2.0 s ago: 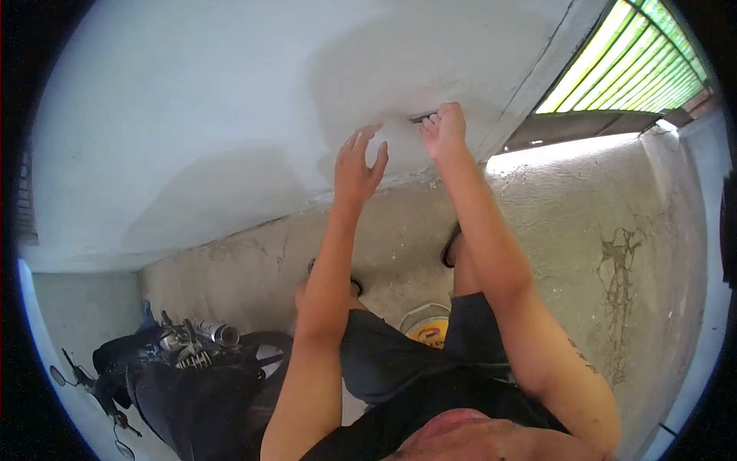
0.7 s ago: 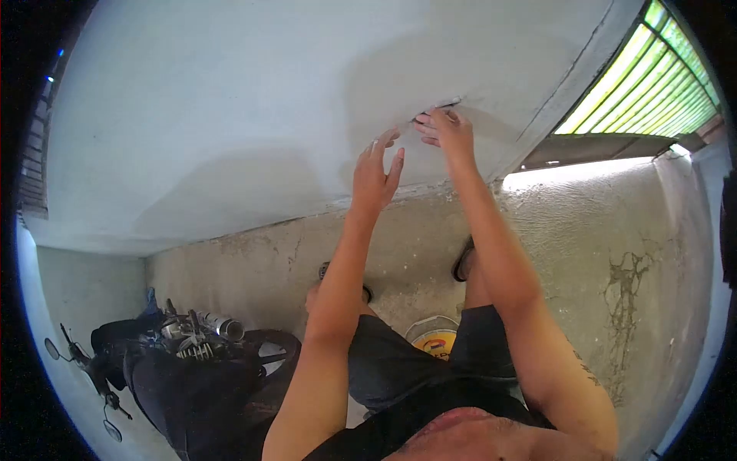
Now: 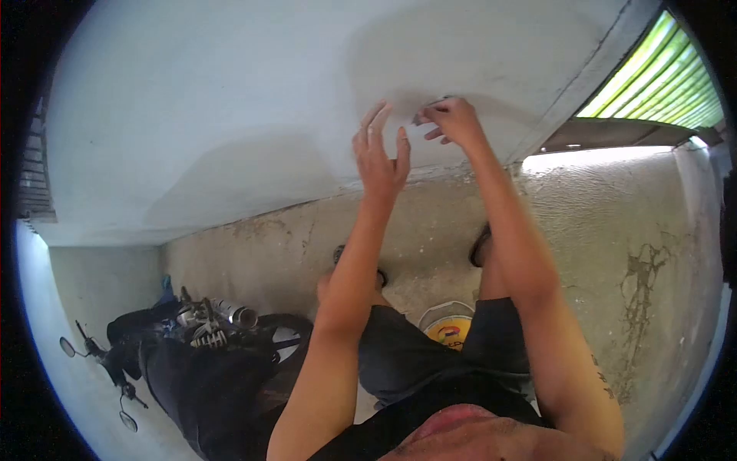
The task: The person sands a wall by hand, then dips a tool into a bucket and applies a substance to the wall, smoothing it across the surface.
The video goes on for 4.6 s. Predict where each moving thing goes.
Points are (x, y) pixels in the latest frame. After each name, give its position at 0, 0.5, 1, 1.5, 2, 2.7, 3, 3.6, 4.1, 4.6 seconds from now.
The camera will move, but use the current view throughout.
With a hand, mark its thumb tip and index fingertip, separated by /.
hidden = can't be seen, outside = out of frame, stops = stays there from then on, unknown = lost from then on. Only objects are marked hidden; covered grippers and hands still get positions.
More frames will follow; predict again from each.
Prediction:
folded gray sandpaper: (431, 108) (417, 108) (407, 105) (414, 117) (417, 117) (415, 116) (415, 115) (402, 113) (421, 119) (416, 114)
left hand: (400, 130)/(387, 106) (398, 130)/(382, 104) (394, 129)/(377, 104) (392, 129)/(375, 104) (391, 129)/(376, 105) (395, 132)/(378, 106) (393, 130)/(378, 105) (385, 125)/(376, 105) stops
right hand: (424, 108)/(422, 113) (413, 110)/(413, 121) (407, 113)/(405, 121) (409, 120)/(411, 128) (413, 121)/(412, 131) (403, 124)/(408, 132) (406, 121)/(410, 131) (399, 117)/(400, 129) (416, 122)/(419, 131) (412, 116)/(414, 123)

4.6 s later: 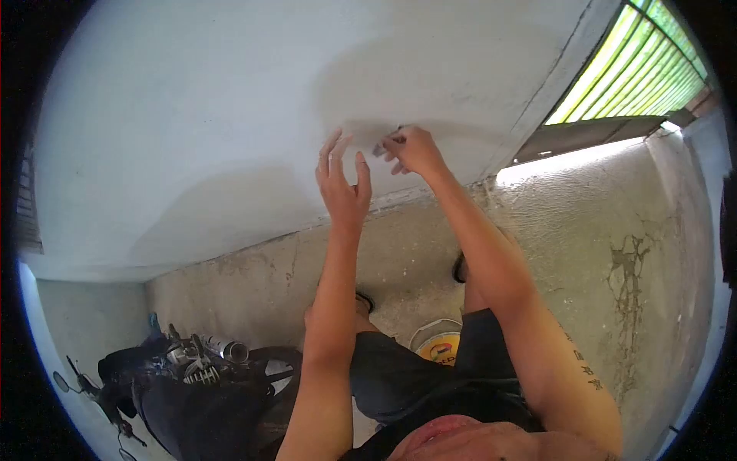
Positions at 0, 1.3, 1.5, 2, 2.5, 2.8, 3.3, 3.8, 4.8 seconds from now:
folded gray sandpaper: (388, 141) (455, 114) (467, 122) (446, 116) (410, 105) (385, 118) (373, 128) (354, 145) (410, 119)
left hand: (358, 156)/(348, 136) (384, 154)/(380, 134) (383, 158)/(378, 139) (381, 158)/(378, 139) (379, 158)/(373, 138) (372, 160)/(364, 139) (395, 178)/(386, 177) (408, 210)/(389, 176) (372, 164)/(372, 155)
right hand: (384, 144)/(387, 150) (462, 114)/(458, 118) (460, 117)/(457, 122) (454, 109)/(445, 115) (425, 109)/(413, 115) (392, 123)/(386, 129) (374, 129)/(369, 134) (359, 147)/(356, 150) (423, 114)/(415, 122)

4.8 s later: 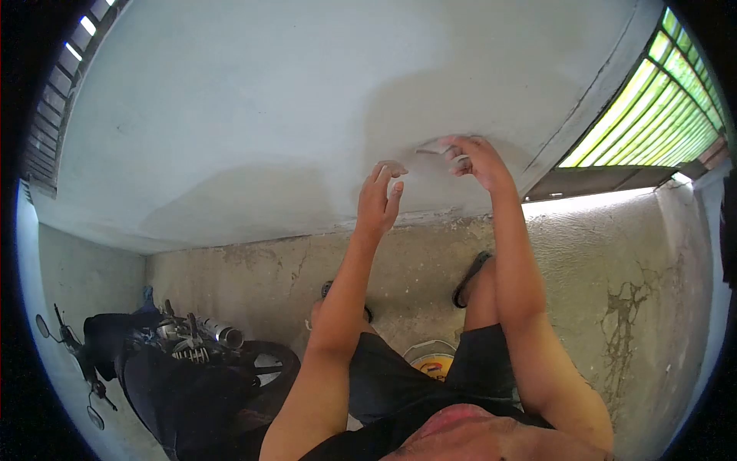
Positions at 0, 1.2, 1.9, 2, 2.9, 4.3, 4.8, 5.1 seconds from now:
folded gray sandpaper: (439, 145) (462, 135) (453, 130) (452, 152) (442, 164) (542, 131) (552, 124) (545, 110)
left hand: (403, 179)/(403, 172) (396, 178)/(396, 172) (399, 178)/(398, 171) (399, 178)/(398, 171) (391, 175)/(389, 164) (399, 173)/(398, 163) (390, 175)/(387, 162) (390, 174)/(389, 162)
right hand: (451, 143)/(443, 149) (474, 136)/(465, 140) (469, 128)/(457, 132) (457, 138)/(450, 143) (445, 151)/(437, 157) (505, 127)/(534, 132) (514, 121)/(541, 125) (513, 118)/(543, 116)

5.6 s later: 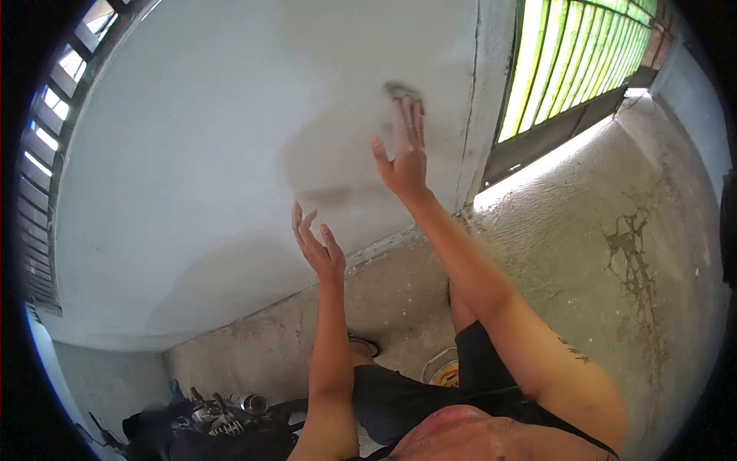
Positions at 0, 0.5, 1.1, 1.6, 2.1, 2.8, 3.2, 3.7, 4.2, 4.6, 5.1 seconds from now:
folded gray sandpaper: (403, 93) (395, 94) (346, 113) (424, 77) (453, 77) (465, 68) (461, 69) (447, 83) (459, 92) (459, 98) (461, 122)
right hand: (382, 130)/(412, 98) (373, 131)/(402, 97) (328, 163)/(345, 118) (377, 114)/(413, 83) (402, 108)/(434, 81) (427, 96)/(464, 74) (423, 96)/(462, 75) (411, 107)/(450, 83) (426, 107)/(459, 91) (436, 111)/(458, 104) (440, 122)/(441, 127)

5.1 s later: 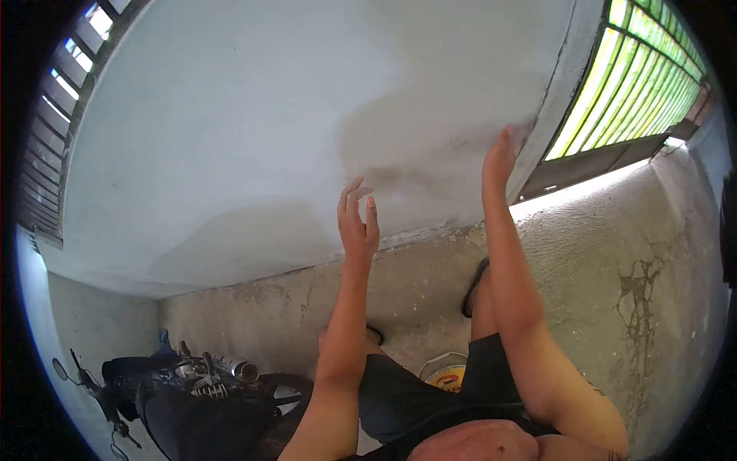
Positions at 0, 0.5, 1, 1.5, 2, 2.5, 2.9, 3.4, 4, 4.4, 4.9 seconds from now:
folded gray sandpaper: (522, 133) (524, 138) (517, 151) (505, 150) (498, 154) (495, 155) (500, 154) (516, 141) (501, 139) (505, 138) (500, 135)
left hand: (368, 197)/(368, 189) (370, 196)/(370, 189) (370, 197)/(368, 189) (340, 194)/(304, 187) (349, 193)/(313, 182) (357, 193)/(323, 180) (359, 195)/(325, 182) (356, 197)/(320, 183) (355, 201)/(321, 185) (361, 201)/(328, 184) (367, 202)/(333, 184)
right hand: (504, 127)/(500, 132) (512, 134)/(504, 136) (512, 141)/(501, 147) (518, 137)/(504, 139) (516, 141)/(499, 141) (516, 137)/(500, 150) (522, 137)/(505, 148) (505, 130)/(502, 133) (483, 129)/(484, 133) (490, 130)/(485, 134) (482, 130)/(489, 135)

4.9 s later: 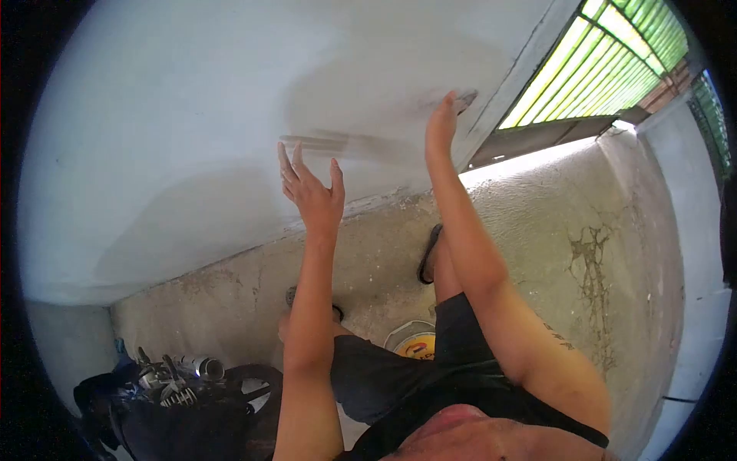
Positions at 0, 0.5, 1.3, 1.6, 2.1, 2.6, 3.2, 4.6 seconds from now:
folded gray sandpaper: (464, 100) (454, 101) (470, 97) (448, 97) (423, 97) (399, 84) (472, 69) (467, 68)
left hand: (334, 161)/(298, 143) (337, 162)/(303, 141) (341, 162)/(308, 142) (343, 161)/(309, 141) (349, 163)/(329, 142) (354, 158)/(339, 135) (348, 158)/(324, 135) (347, 157)/(315, 130)
right hand: (449, 94)/(451, 100) (437, 95)/(443, 99) (453, 90)/(450, 91) (421, 98)/(442, 95) (378, 115)/(419, 98) (365, 121)/(397, 86) (424, 83)/(463, 67) (437, 80)/(470, 68)

